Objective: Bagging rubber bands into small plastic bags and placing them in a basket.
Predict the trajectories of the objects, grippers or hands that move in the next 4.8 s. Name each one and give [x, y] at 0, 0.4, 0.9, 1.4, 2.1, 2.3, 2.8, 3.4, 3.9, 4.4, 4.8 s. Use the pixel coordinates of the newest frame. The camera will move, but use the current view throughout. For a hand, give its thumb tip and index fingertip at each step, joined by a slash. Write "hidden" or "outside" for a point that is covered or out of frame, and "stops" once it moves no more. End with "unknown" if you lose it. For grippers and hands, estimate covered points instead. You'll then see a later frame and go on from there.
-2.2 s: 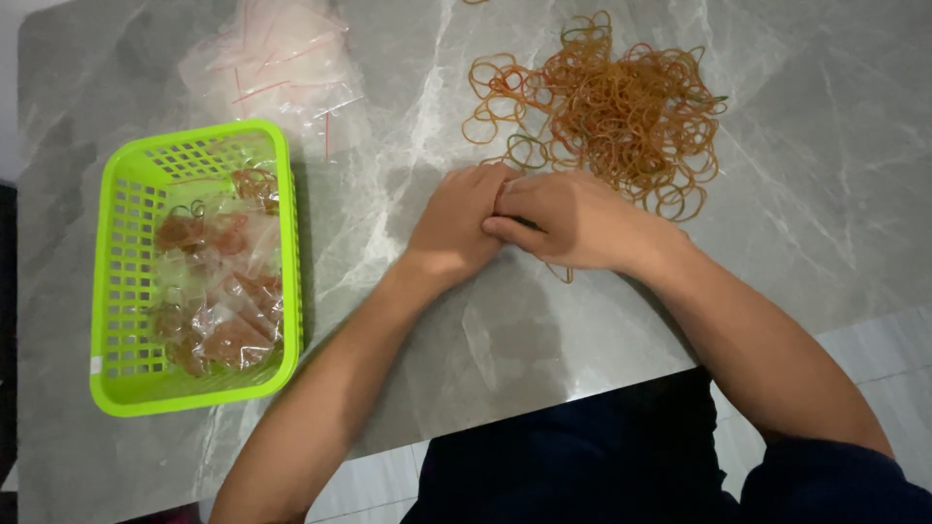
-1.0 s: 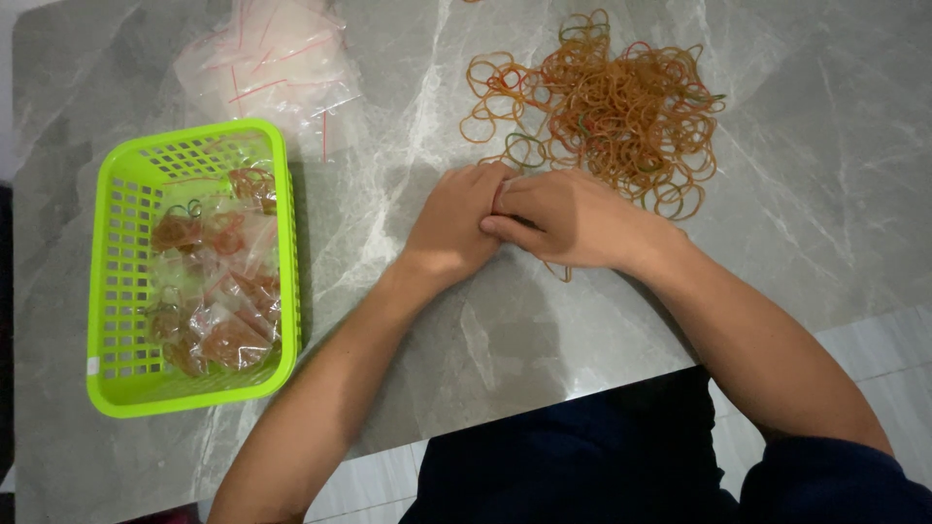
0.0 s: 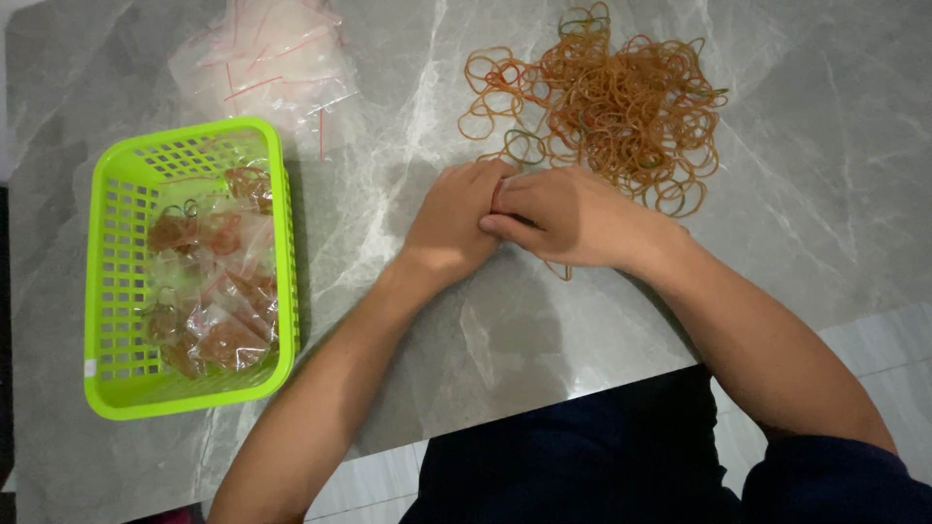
dark green rubber band: [524, 147] [524, 147] [524, 147] [524, 147] [524, 147] [524, 147] [524, 147] [495, 149] hidden hidden hidden
left hand: [512, 217]/[514, 182] [509, 216]/[517, 183] [511, 218]/[515, 183] [497, 223]/[518, 187] [497, 219]/[519, 182] [502, 218]/[517, 186] [505, 180]/[501, 177] [503, 181]/[489, 174] [505, 207]/[506, 178] [488, 183]/[491, 170] [499, 199]/[500, 181]
right hand: [490, 224]/[517, 227] [491, 224]/[521, 227] [493, 226]/[520, 226] [493, 227]/[511, 226] [491, 225]/[504, 223] [494, 222]/[509, 224] [536, 162]/[532, 144] [512, 171]/[508, 163] [513, 218]/[512, 223] [522, 185]/[472, 185] [510, 215]/[492, 215]

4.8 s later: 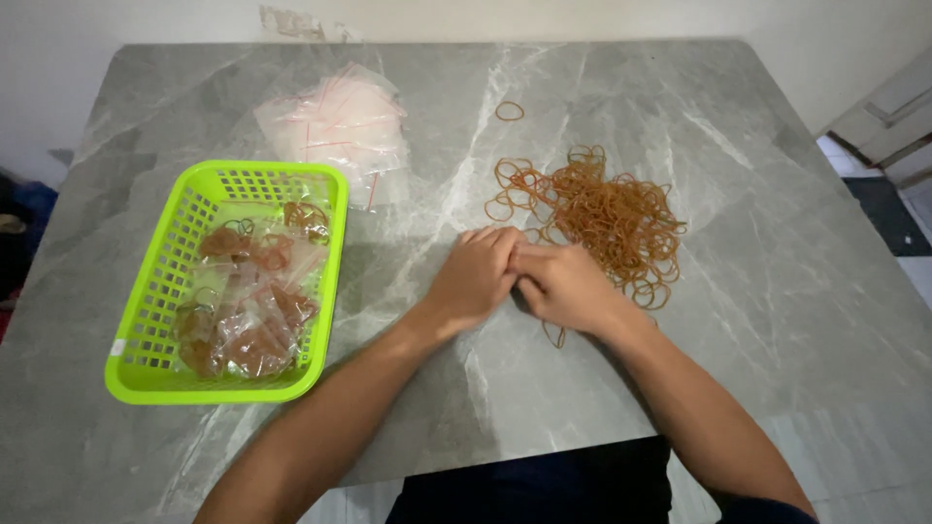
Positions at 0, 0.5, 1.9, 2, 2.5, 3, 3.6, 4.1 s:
small clear zip bag with rubber bands: [506, 248] [501, 250] [524, 265] [523, 268] [520, 257] [526, 263] [522, 267] hidden
tan rubber band: [555, 333] [555, 333] [555, 333] [571, 329] [532, 326] [522, 328] stops
right hand: [523, 283]/[508, 280] [530, 270]/[502, 249] [539, 322]/[549, 310] [540, 312]/[552, 305] [563, 320]/[569, 284] [562, 240]/[563, 239] [530, 269]/[530, 260] [520, 307]/[521, 295]

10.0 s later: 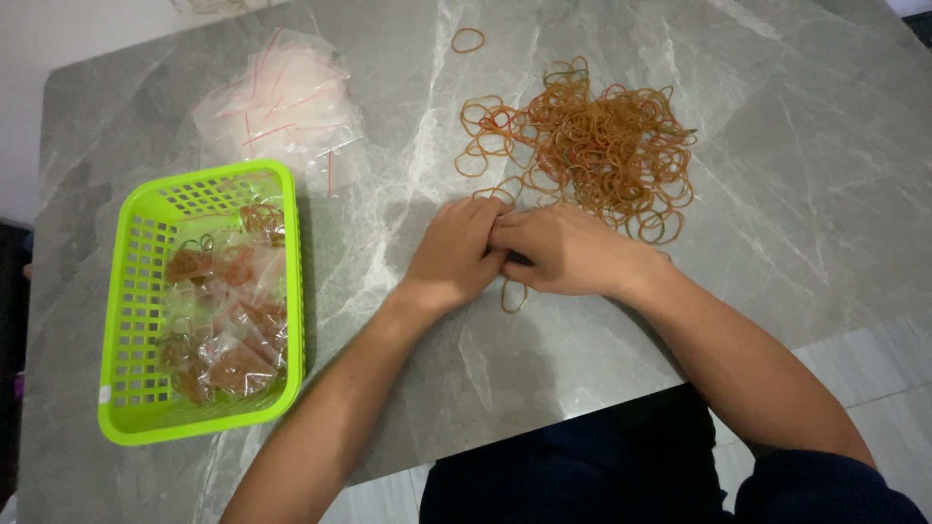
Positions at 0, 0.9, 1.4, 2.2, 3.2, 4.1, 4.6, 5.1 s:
orange-brown rubber band: [492, 196] [492, 196] [492, 196] [492, 196] [513, 193] hidden hidden hidden
left hand: [505, 245]/[508, 224] [504, 248]/[509, 221] [504, 249]/[507, 222] [504, 249]/[513, 220] [497, 212]/[493, 203] [501, 225]/[493, 208] stops
right hand: [507, 271]/[510, 259] [510, 271]/[508, 257] [512, 271]/[503, 256] [510, 270]/[508, 257] [526, 209]/[531, 201] [533, 159]/[521, 153] [506, 184]/[503, 171] [487, 212]/[487, 207]

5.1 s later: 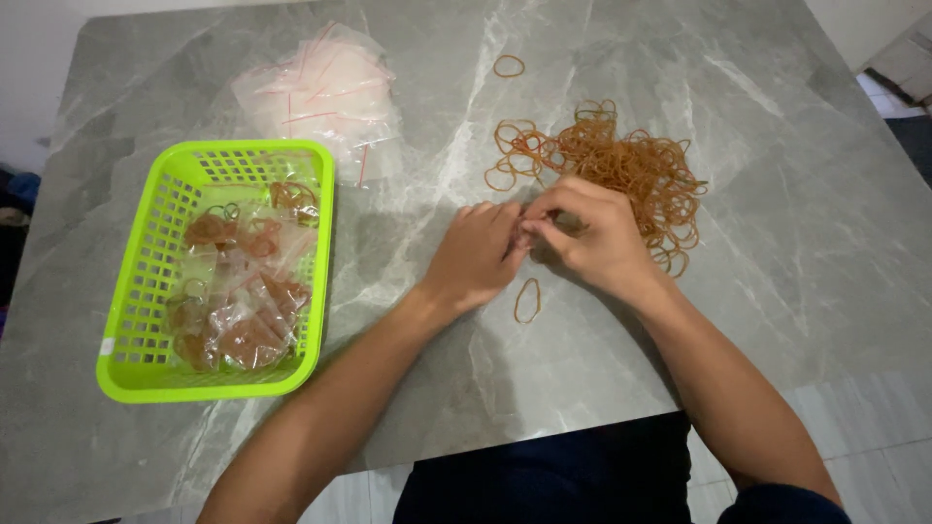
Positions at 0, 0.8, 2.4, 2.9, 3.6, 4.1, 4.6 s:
small clear zip bag with rubber bands: [521, 234] hidden hidden hidden [459, 337] [452, 267] [452, 277]
brown rubber band: hidden hidden hidden hidden [495, 225] [495, 225] [487, 198]
left hand: [524, 241]/[520, 224] [506, 269]/[525, 230] unknown
right hand: [522, 224]/[524, 218] [490, 320]/[511, 276] unknown

